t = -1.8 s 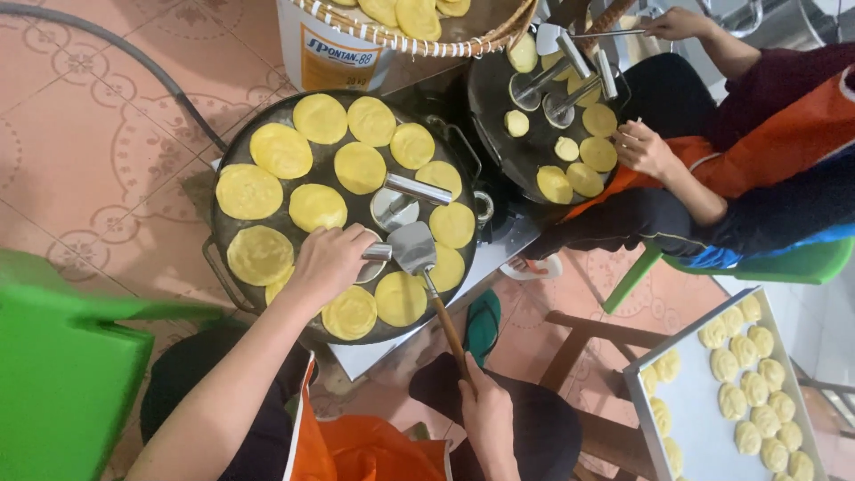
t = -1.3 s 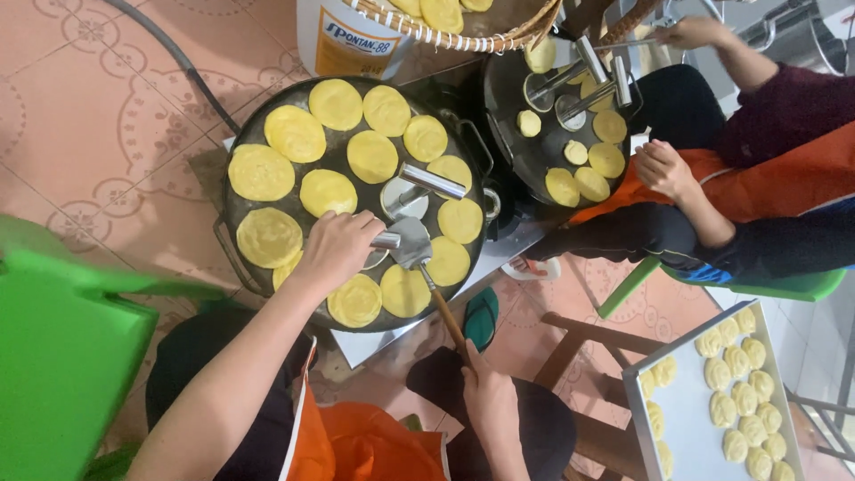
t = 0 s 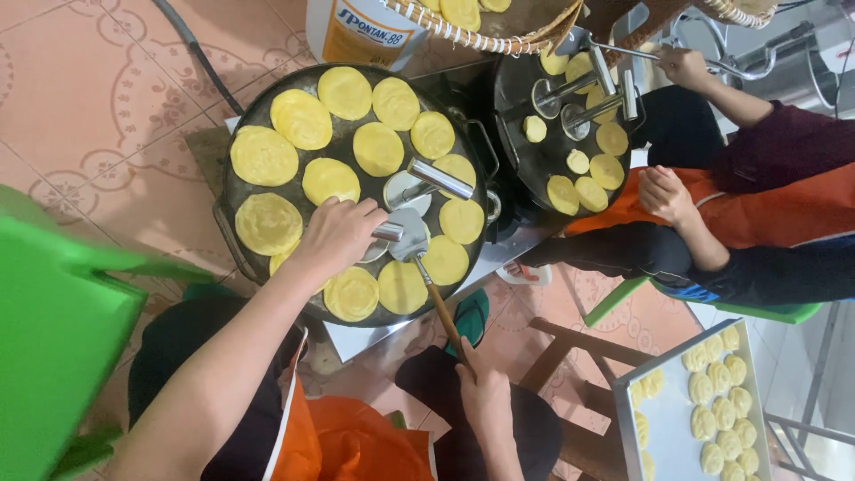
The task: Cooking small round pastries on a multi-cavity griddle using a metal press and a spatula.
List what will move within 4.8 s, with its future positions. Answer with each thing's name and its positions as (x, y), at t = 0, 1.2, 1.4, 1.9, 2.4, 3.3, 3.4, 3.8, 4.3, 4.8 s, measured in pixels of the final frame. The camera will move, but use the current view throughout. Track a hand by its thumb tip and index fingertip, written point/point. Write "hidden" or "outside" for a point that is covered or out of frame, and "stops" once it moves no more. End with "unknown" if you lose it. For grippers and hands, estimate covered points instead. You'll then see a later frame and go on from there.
metal spatula with wooden handle: (430, 285) (419, 281) (422, 291) (389, 253) (370, 237) (373, 237) (370, 224) (337, 205) (374, 208) (358, 172)
steel press with T-handle: (375, 239) (241, 188) (244, 176) (238, 161) (240, 156) (182, 148) (173, 148) (158, 147) (142, 152) (159, 150)
round yellow pastry: (345, 92) (345, 92) (345, 92) (345, 92) (345, 92) (345, 92) (345, 92) (345, 92) (345, 92) (319, 105)
left hand: (371, 237)/(376, 222) (210, 186)/(191, 210) (210, 174)/(197, 199) (212, 159)/(198, 197) (220, 158)/(200, 194) (184, 155)/(159, 185) (173, 161)/(143, 176) (150, 160)/(131, 184) (137, 163)/(117, 192) (156, 161)/(121, 179)
right hand: (463, 368)/(466, 339) (478, 364)/(472, 327) (482, 359)/(477, 334) (468, 306)/(443, 279) (420, 288)/(406, 264) (442, 289)/(428, 272) (434, 271)/(429, 256) (402, 275)/(381, 258) (426, 271)/(417, 250) (393, 255)/(386, 230)

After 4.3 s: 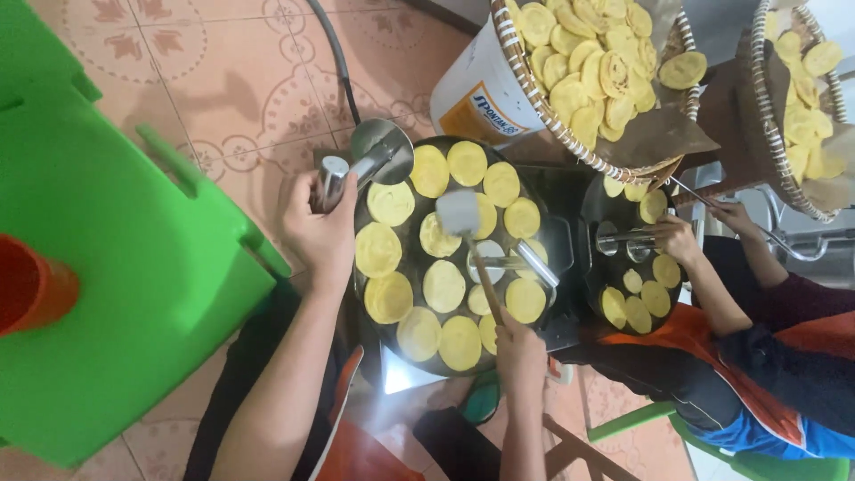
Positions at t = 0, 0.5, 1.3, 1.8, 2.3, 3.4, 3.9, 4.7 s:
metal spatula with wooden handle: (477, 261) (462, 223) (483, 269) (487, 260) (482, 263) (497, 227) (454, 230) (469, 240)
steel press with T-handle: (361, 167) (363, 167) (361, 168) (366, 169) (372, 171) (380, 173) (378, 171) (368, 164)
round yellow pastry: (440, 234) (440, 234) (440, 234) (442, 195) (444, 215) stops
round yellow pastry: (429, 171) (441, 155) (432, 165) stops
left hand: (351, 173)/(332, 190) (354, 173)/(329, 179) (350, 174)/(332, 189) (357, 176)/(342, 189) (361, 180)/(341, 179) (370, 180)/(347, 179) (370, 181)/(349, 182) (357, 179)/(335, 182)
right hand: (509, 331)/(500, 309) (467, 304)/(471, 281) (533, 327)/(521, 312) (531, 310)/(518, 299) (520, 311)/(518, 302) (525, 281)/(532, 292) (483, 280)/(485, 270) (514, 289)/(511, 276)

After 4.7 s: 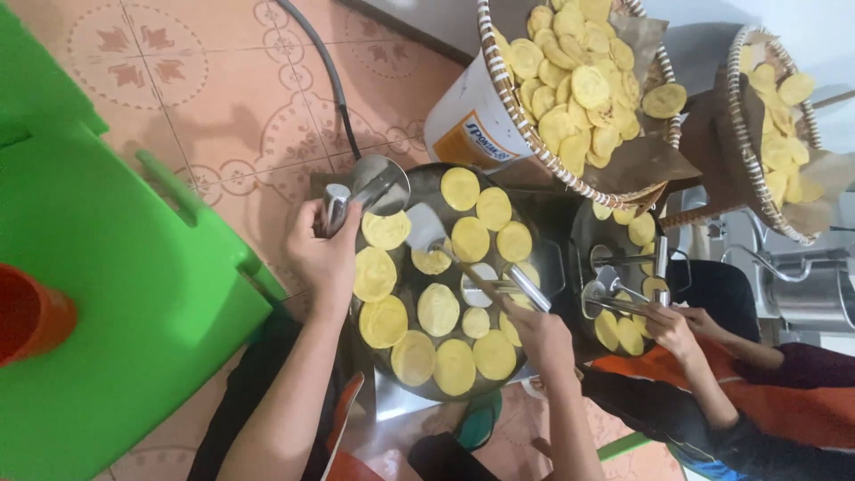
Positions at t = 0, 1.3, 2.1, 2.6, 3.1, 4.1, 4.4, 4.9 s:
metal spatula with wooden handle: (461, 266) (460, 254) (463, 290) (479, 286) (490, 282) (485, 242) (487, 242) (474, 321)
steel press with T-handle: (363, 195) (360, 195) (363, 197) (368, 201) (385, 209) (384, 208) (383, 207) (379, 212)
round yellow pastry: (438, 309) (438, 309) (438, 309) (438, 309) (438, 309) (438, 309) (438, 309) (434, 261)
round yellow pastry: (432, 254) (432, 254) (432, 254) (433, 223) (421, 192) stops
round yellow pastry: (386, 227) (403, 204) (387, 226) stops
round yellow pastry: (469, 239) (469, 239) (469, 239) (469, 239) (469, 239) (462, 178) stops
left hand: (353, 209)/(331, 211) (355, 205)/(338, 215) (352, 203)/(336, 217) (360, 209)/(345, 222) (374, 217)/(355, 219) (374, 220)/(355, 219) (374, 216)/(356, 216) (367, 217)/(350, 233)
right hand: (505, 315)/(502, 302) (497, 306)/(490, 292) (503, 373)/(498, 347) (519, 351)/(510, 332) (511, 342)/(510, 327) (484, 325)/(490, 300) (490, 318)/(496, 298) (519, 396)/(510, 376)

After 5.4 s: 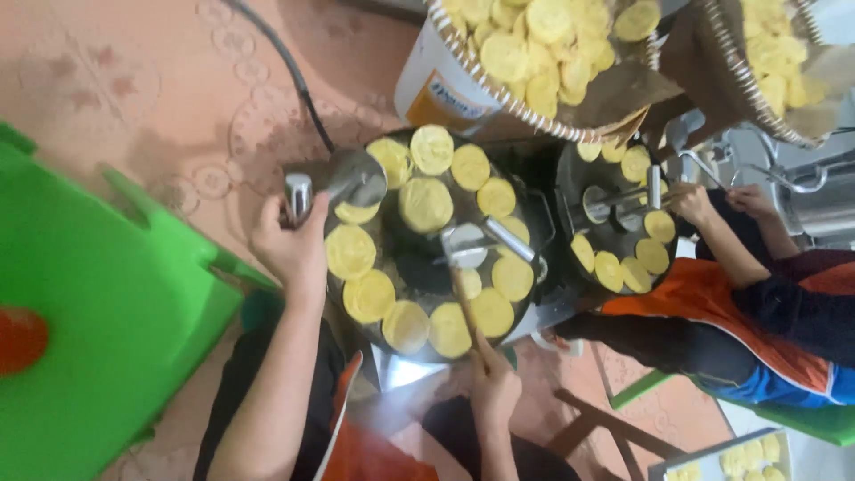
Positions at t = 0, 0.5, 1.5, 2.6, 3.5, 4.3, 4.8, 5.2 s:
metal spatula with wooden handle: (457, 277) (446, 290) (500, 322) (490, 322) (549, 396) (548, 394) (541, 338) (515, 286)
steel press with T-handle: (333, 190) (338, 186) (370, 203) (415, 247) (449, 272) stops
round yellow pastry: (426, 204) (401, 233) stops
left hand: (322, 196)/(303, 213) (329, 191)/(312, 209) (356, 212)/(341, 216) (417, 249)/(407, 265) (456, 268)/(455, 255) (458, 273)/(462, 260) (529, 273)/(504, 250) (484, 222)/(495, 228)
right hand: (479, 357)/(480, 333) (475, 360)/(478, 339) (554, 358)/(549, 355) (530, 425)/(530, 399) outside/(562, 479) outside/(563, 473) (550, 433)/(556, 413) (531, 368)/(528, 348)

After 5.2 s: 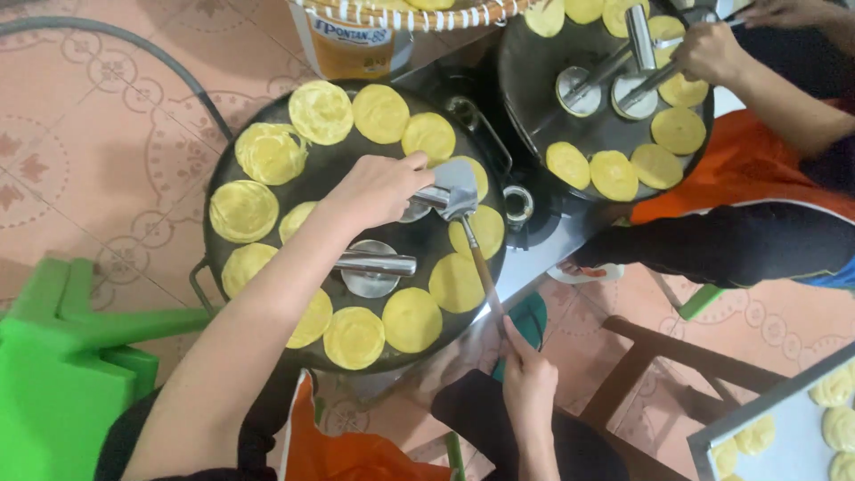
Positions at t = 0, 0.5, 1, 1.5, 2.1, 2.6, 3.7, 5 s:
metal spatula with wooden handle: (474, 249) (444, 228) (420, 230) (392, 228) (386, 192) (383, 223) (395, 222) (353, 199)
steel press with T-handle: (414, 198) (367, 186) (352, 184) (115, 274) (119, 269) (136, 278) (147, 268) (161, 254)
round yellow pastry: hidden hidden (351, 203) (327, 188) (235, 208) (235, 208) (235, 208) (228, 242)
left hand: (390, 193)/(406, 196) (343, 189)/(367, 185) (327, 189)/(351, 183) (93, 313)/(35, 317) (108, 314)/(70, 338) (120, 320)/(104, 327) (134, 310)/(115, 321) (152, 289)/(129, 299)
right hand: (513, 346)/(508, 320) (486, 316)/(480, 292) (486, 320)/(466, 288) (439, 285)/(446, 272) (460, 266)/(452, 248) (455, 285)/(450, 266) (469, 282)/(466, 265) (442, 219)/(422, 219)

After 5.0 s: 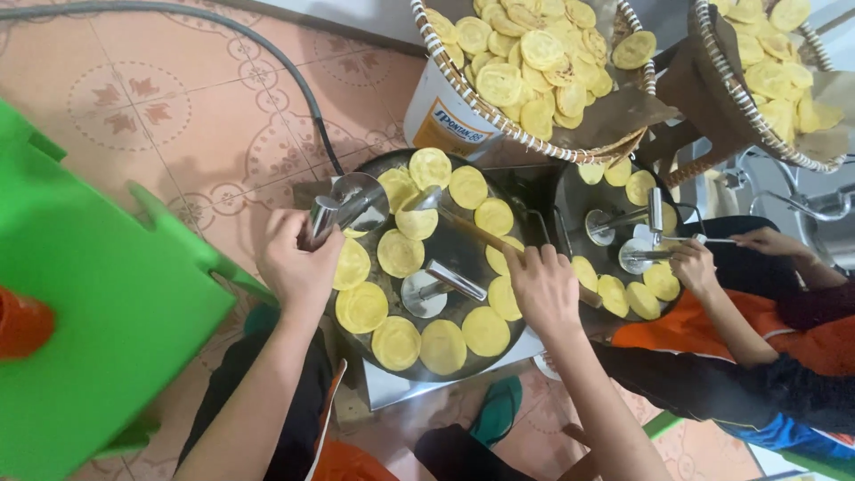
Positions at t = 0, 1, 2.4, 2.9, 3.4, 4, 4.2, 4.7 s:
metal spatula with wooden handle: (470, 228) (470, 232) (485, 256) (483, 274) (474, 257) (463, 286) (488, 269) (487, 310)
steel press with T-handle: (342, 211) (333, 208) (333, 210) (332, 211) (341, 209) (341, 216) (352, 220) (365, 218)
round yellow pastry: (417, 218) (413, 210) (439, 222) (434, 220) (424, 220) (419, 216) stops
left hand: (331, 231)/(318, 230) (322, 230)/(311, 225) (324, 230)/(311, 230) (327, 227)/(318, 231) (330, 230)/(315, 238) (336, 235)/(322, 238) (344, 239)/(331, 234) (347, 234)/(342, 238)
right hand: (529, 262)/(514, 258) (532, 279)/(511, 265) (518, 302)/(513, 298) (528, 336)/(507, 300) (509, 315)/(505, 291) (509, 325)/(500, 311) (535, 325)/(533, 309) (533, 385)/(508, 347)

